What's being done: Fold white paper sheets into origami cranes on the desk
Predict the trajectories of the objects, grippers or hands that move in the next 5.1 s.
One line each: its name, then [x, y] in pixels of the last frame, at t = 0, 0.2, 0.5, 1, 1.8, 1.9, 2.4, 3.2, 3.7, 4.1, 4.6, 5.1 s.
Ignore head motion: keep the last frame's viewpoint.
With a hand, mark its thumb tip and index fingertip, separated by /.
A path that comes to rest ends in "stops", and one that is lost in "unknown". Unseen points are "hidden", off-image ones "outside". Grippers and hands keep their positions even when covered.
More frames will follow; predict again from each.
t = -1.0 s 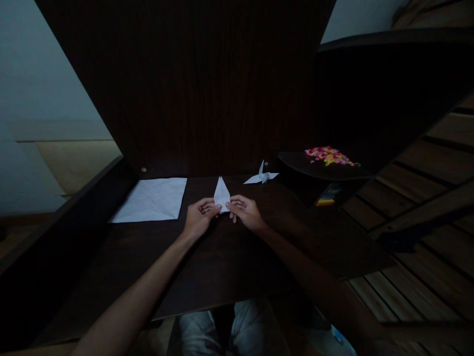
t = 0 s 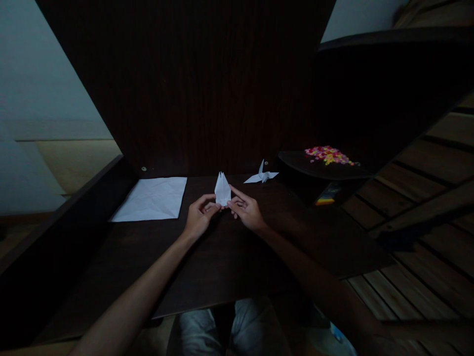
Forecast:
white origami paper crane: [222, 191] [222, 191] [222, 191] [222, 194] [221, 192] [221, 192] [221, 192] [221, 206] [220, 211] [223, 210] [223, 195] [224, 193]
left hand: [223, 205]/[219, 199] [222, 204]/[220, 198] [221, 204]/[220, 197] [220, 202]/[214, 192] [223, 206]/[219, 198] [223, 206]/[219, 198] [219, 201]/[217, 195] [216, 208]/[223, 192] [220, 213]/[226, 200] [217, 207]/[219, 205] [225, 207]/[221, 213] [222, 206]/[216, 189]
right hand: [228, 204]/[227, 186] [228, 204]/[226, 188] [228, 204]/[228, 196] [229, 201]/[233, 192] [222, 211]/[225, 203] [223, 211]/[224, 204] [228, 203]/[227, 197] [228, 208]/[224, 198] [230, 208]/[222, 202] [229, 207]/[227, 205] [227, 205]/[231, 198] [229, 204]/[230, 189]

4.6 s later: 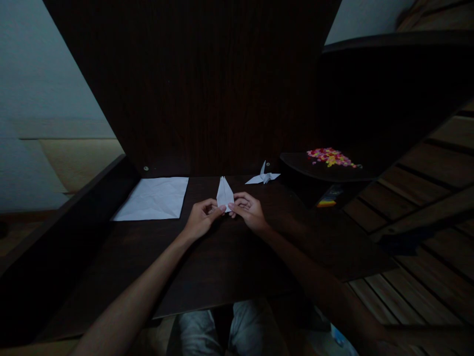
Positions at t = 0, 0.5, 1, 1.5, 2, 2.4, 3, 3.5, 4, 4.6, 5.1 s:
white origami paper crane: [225, 196] [226, 194] [226, 194] [226, 199] [226, 202] [227, 203] [225, 201] [227, 205] stops
left hand: [227, 208]/[223, 214] [224, 206]/[218, 189] [224, 206]/[221, 191] [220, 204]/[224, 202] [225, 207]/[217, 196] [226, 208]/[222, 197] [224, 207]/[221, 189] [219, 207]/[225, 203] [219, 208]/[225, 209] stops
right hand: [229, 206]/[233, 199] [231, 204]/[232, 190] [232, 204]/[232, 193] [235, 204]/[231, 203] [230, 206]/[235, 190] [230, 208]/[233, 194] [226, 210]/[227, 198] [232, 206]/[228, 204] [234, 207]/[227, 210] [229, 206]/[232, 203] [228, 207]/[230, 208]

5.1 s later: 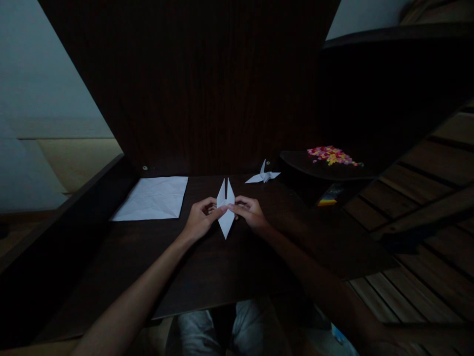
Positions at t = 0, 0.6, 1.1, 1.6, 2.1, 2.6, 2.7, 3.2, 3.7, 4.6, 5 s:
white origami paper crane: [226, 208] [230, 217] [231, 220] [225, 214] [224, 216] [226, 214] [225, 211] [228, 213] stops
left hand: [228, 209]/[224, 210] [232, 214]/[233, 215] [233, 214]/[233, 220] [227, 207]/[225, 213] [228, 209]/[226, 215] [228, 208]/[225, 211] [226, 206]/[223, 207] [224, 204]/[224, 203] [221, 206]/[222, 196] [221, 210]/[217, 203] [222, 210]/[217, 206]
right hand: [228, 207]/[229, 207] [232, 203]/[233, 204] [233, 202]/[236, 208] [237, 199]/[234, 203] [236, 206]/[233, 199] [237, 199]/[233, 197] [233, 201]/[231, 199] [229, 208]/[227, 204] [228, 210]/[227, 206] [227, 212]/[225, 207] [229, 208]/[228, 205]

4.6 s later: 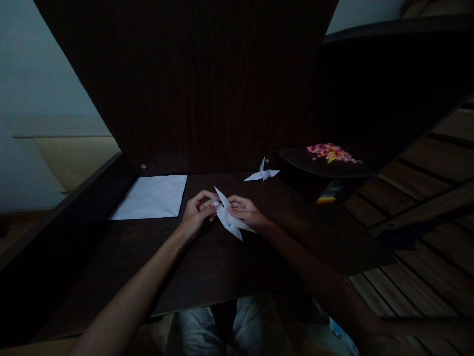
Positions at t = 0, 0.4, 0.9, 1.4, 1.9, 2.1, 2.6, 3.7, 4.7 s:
white origami paper crane: [227, 215] [228, 213] [229, 209] [228, 210] [226, 212] [225, 212] [227, 211] [231, 207] [225, 200]
left hand: [220, 208]/[216, 201] [221, 208]/[216, 204] [220, 201]/[213, 198] [223, 204]/[217, 196] [220, 201]/[216, 192] [219, 200]/[217, 192] [223, 204]/[218, 193] [219, 199]/[217, 204] [219, 200]/[217, 200]
right hand: [226, 210]/[224, 205] [227, 206]/[227, 203] [228, 204]/[230, 199] [226, 205]/[228, 201] [223, 209]/[226, 202] [223, 210]/[226, 202] [224, 207]/[228, 201] [229, 202]/[234, 197] [229, 200]/[235, 198]

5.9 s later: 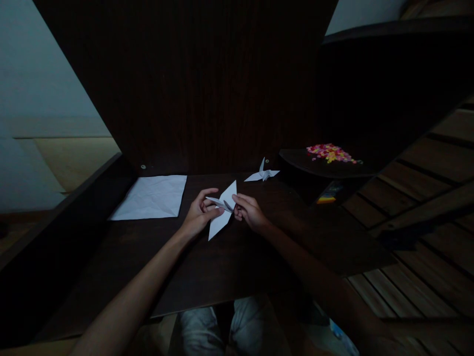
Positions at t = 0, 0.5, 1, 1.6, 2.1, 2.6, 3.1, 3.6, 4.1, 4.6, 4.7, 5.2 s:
left hand: [225, 210]/[217, 191] [228, 210]/[223, 207] [230, 213]/[232, 213] [229, 213]/[229, 214] [230, 212]/[228, 216] [230, 212]/[227, 216] [229, 211]/[226, 215] [229, 211]/[226, 216] [229, 212]/[229, 214] stops
right hand: [232, 198]/[232, 205] [229, 204]/[232, 209] [230, 203]/[233, 210] [234, 199]/[236, 206] [236, 197]/[238, 203] [237, 195]/[240, 200] [238, 195]/[241, 199] [238, 194]/[241, 200] [237, 196]/[237, 197] stops

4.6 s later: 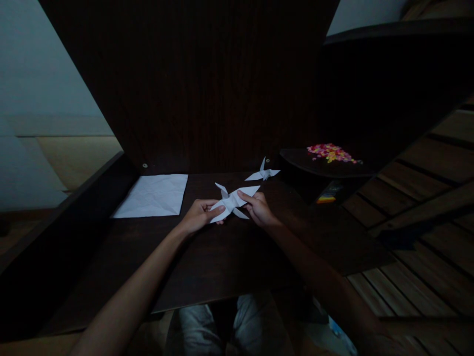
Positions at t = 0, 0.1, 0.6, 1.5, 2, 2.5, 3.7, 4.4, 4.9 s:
left hand: [228, 209]/[230, 210] [227, 209]/[230, 209] [227, 209]/[229, 209] [226, 209]/[229, 209] [227, 211]/[230, 205] [226, 210]/[227, 203] [218, 197]/[214, 195] [220, 201]/[218, 197] [221, 202]/[218, 201]

